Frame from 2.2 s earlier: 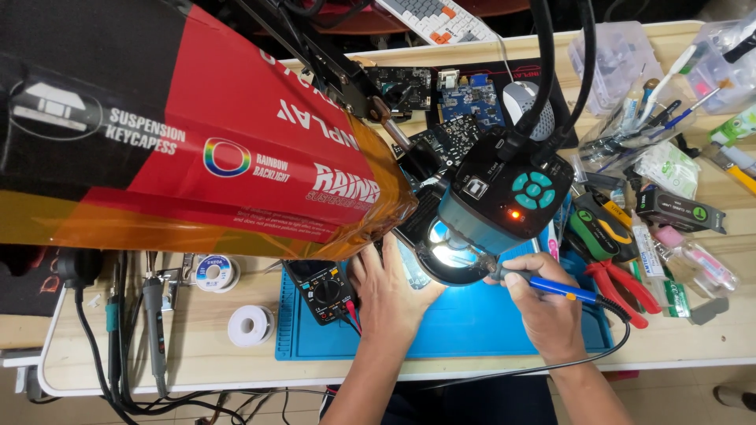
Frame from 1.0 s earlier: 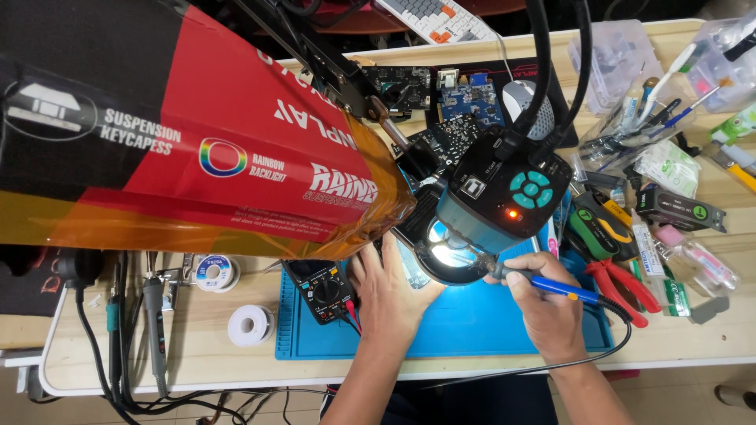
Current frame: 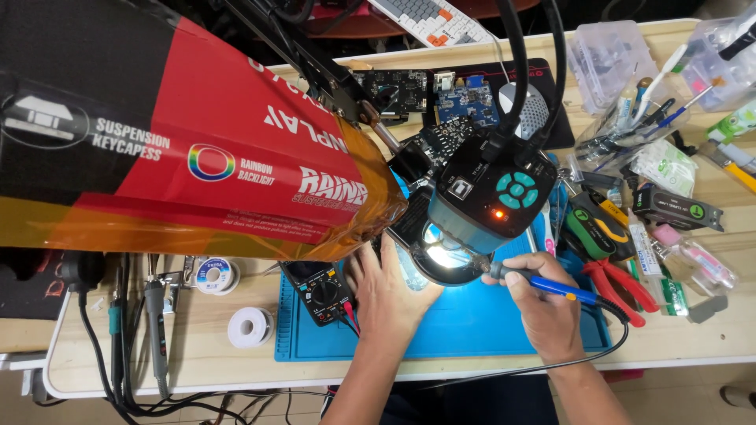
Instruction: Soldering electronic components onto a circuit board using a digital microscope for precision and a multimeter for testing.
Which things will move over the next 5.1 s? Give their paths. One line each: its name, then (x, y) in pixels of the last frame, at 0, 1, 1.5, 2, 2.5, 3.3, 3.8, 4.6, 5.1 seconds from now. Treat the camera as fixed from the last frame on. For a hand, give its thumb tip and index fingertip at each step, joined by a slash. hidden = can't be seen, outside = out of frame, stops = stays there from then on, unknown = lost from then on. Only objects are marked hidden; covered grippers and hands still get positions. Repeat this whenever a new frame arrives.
blue-handled soldering iron: (545, 283) (603, 342) outside outside (91, 316) (67, 275) (88, 236) (100, 244) (100, 244)
left hand: (441, 285)/(384, 226) (458, 347)/(411, 284) outside outside (85, 334)/(76, 314) (63, 284)/(63, 261) (86, 229)/(63, 252) outside outside
right hand: (510, 272)/(503, 267) (574, 315)/(584, 298) outside outside (467, 389)/(469, 363) (447, 381)/(449, 368) (431, 384)/(427, 369) outside outside

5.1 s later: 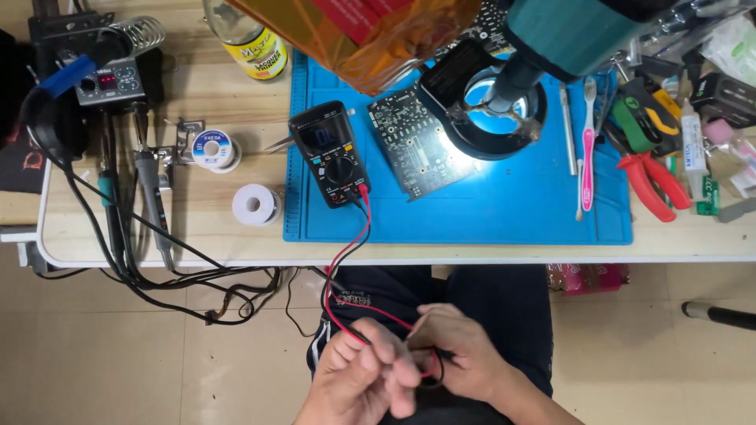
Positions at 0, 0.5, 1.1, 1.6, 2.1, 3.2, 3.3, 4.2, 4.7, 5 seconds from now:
red multimeter probe with lead: (425, 354) (520, 310) (516, 350) (538, 326) (532, 287) (527, 140) (532, 152) (542, 155) (536, 157) (536, 159)
black multimeter probe with lead: (442, 354) (536, 318) (522, 346) (523, 325) (517, 295) (447, 166) (449, 167) (453, 169) (447, 174) (447, 173)
left hand: (369, 359)/(387, 358) (310, 352)/(315, 354) (417, 356)/(414, 326) (464, 348)/(502, 264) (514, 275)/(525, 254) (466, 159)/(456, 157) (468, 155)/(456, 156) (457, 156)/(455, 175) (463, 162)/(456, 167) (463, 158)/(456, 163)
right hand: (420, 366)/(413, 354) (551, 329)/(546, 318) (634, 420)/(628, 395) (588, 362)/(588, 351) (501, 288)/(524, 276) (532, 141)/(521, 131) (514, 153)/(512, 145) (523, 159)/(528, 169) (518, 161)/(518, 167) (518, 161)/(519, 170)

